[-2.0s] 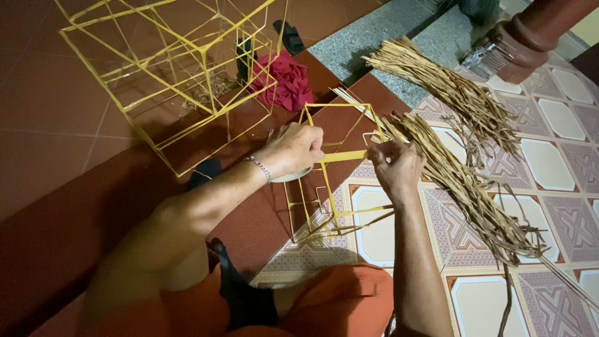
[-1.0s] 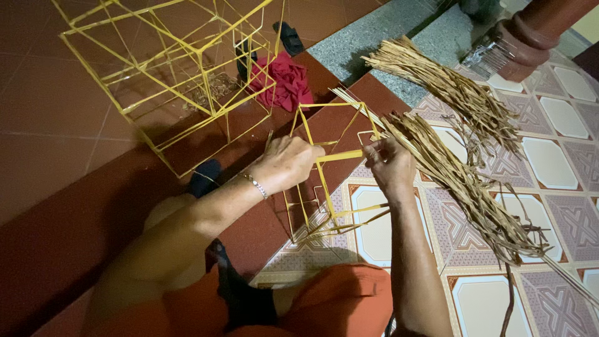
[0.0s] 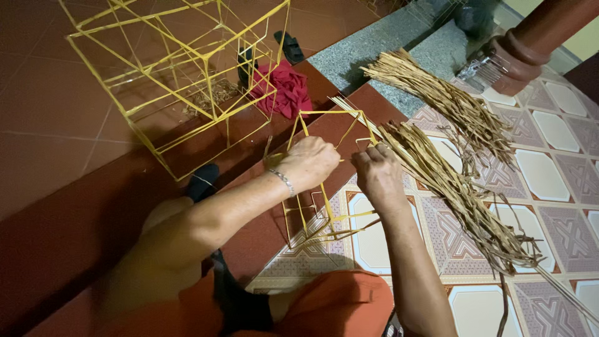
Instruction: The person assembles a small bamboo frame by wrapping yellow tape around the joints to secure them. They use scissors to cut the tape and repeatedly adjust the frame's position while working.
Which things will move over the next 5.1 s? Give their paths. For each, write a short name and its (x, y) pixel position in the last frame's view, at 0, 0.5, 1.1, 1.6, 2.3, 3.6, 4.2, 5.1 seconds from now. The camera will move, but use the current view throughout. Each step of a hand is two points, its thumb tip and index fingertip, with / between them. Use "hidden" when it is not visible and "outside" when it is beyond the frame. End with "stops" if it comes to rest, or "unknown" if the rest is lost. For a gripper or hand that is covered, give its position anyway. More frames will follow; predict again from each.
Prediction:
small yellow bamboo frame: (337, 178) (338, 178) (334, 176) (338, 175) (336, 176) (332, 174) (327, 173) (324, 172)
roll of yellow tape: hidden hidden hidden hidden (316, 174) (306, 182) (297, 179) (295, 173)
left hand: (319, 161)/(319, 164) (331, 163)/(321, 165) (325, 163)/(320, 168) (324, 167)/(321, 152) (327, 221)/(331, 217) (320, 237)/(322, 238) (307, 250)/(307, 235) (297, 241)/(287, 244)
right hand: (360, 156)/(354, 155) (363, 157)/(358, 148) (364, 166)/(374, 150) (332, 224)/(338, 223) (368, 233)/(369, 225) (351, 231)/(351, 222) (340, 233)/(341, 228) (334, 236)/(332, 242)

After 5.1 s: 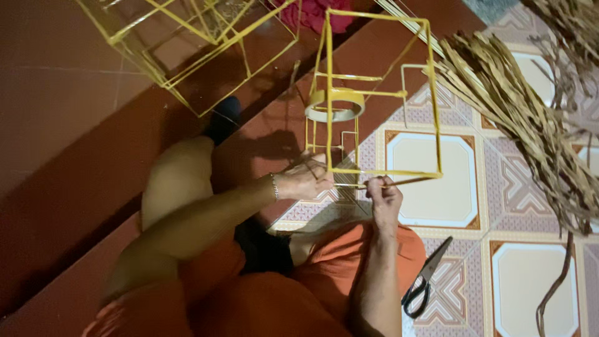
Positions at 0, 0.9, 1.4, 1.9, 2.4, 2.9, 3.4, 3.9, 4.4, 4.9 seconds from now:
small yellow bamboo frame: (371, 105) (378, 103) (404, 125) (415, 131) (411, 135) (433, 120) (420, 125) (423, 129) (423, 128) (420, 133)
roll of yellow tape: (334, 106) (357, 105) (378, 142) (384, 167) (385, 173) (433, 162) (431, 170) (429, 175) (436, 177) (440, 183)
left hand: (330, 185)/(319, 186) (327, 147)/(333, 143) (348, 157)/(349, 149) (326, 148)/(323, 154) (337, 113)/(340, 121) (346, 123)/(349, 124) (344, 124)/(346, 125) (345, 136)/(341, 139) (339, 113)/(346, 119) (336, 143)/(342, 148)
right hand: (373, 181)/(370, 188) (397, 171)/(394, 168) (436, 165)/(427, 160) (447, 163)/(438, 157) (460, 168)/(447, 150) (473, 182)/(444, 165) (472, 193)/(442, 172) (443, 174)/(442, 168) (446, 170)/(442, 167) (445, 170)/(444, 163)

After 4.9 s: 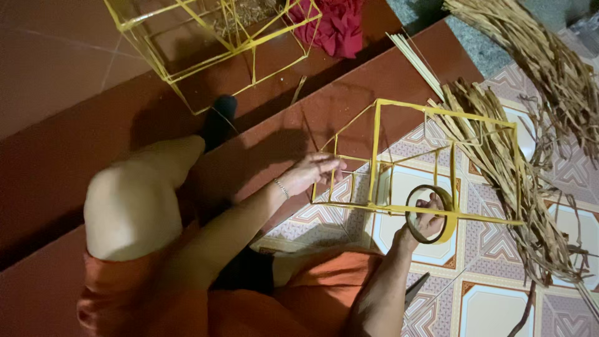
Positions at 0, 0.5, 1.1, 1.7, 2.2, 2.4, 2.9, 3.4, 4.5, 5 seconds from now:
small yellow bamboo frame: (416, 165) (418, 160) (425, 162) (425, 157) (425, 160) (430, 163) (426, 155) (412, 130) (410, 138) (411, 138)
roll of yellow tape: (431, 214) (425, 207) (420, 204) (431, 193) (425, 200) (424, 200) (453, 200) (446, 136) (444, 130) (446, 135)
left hand: (337, 162)/(342, 168) (334, 172)/(322, 179) (387, 202)/(401, 189) (401, 183)/(394, 191) (372, 186)/(382, 195) (395, 208)/(386, 194) (389, 229)/(378, 208) (439, 188)/(435, 190) (398, 185)/(391, 183) (398, 195)/(388, 185)
right hand: (435, 203)/(435, 196) (425, 199)/(429, 192) (429, 200)/(431, 199) (437, 194)/(434, 189) (434, 197)/(431, 198) (430, 201)/(434, 199) (440, 206)/(460, 208) (374, 188)/(376, 180) (396, 193)/(406, 180) (402, 192)/(409, 182)

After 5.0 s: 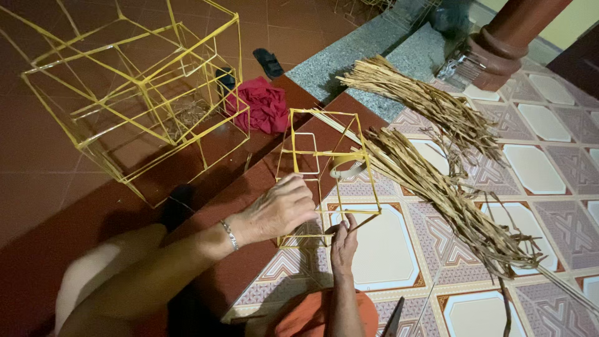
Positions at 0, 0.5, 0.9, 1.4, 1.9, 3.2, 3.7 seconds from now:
roll of yellow tape: (348, 167) (343, 164) (341, 164) (349, 164) (340, 166) (322, 148) (321, 149)
left hand: (319, 217)/(310, 212) (328, 222)/(316, 218) (329, 231)/(322, 222) (301, 198)/(300, 182) (315, 212)/(301, 205) (321, 196)/(311, 194) (233, 171)/(234, 162)
right hand: (343, 223)/(347, 213) (346, 219)/(349, 210) (349, 221)/(346, 216) (353, 222)/(347, 215) (357, 223)/(358, 214) (356, 228)/(332, 223) (355, 231)/(335, 223)

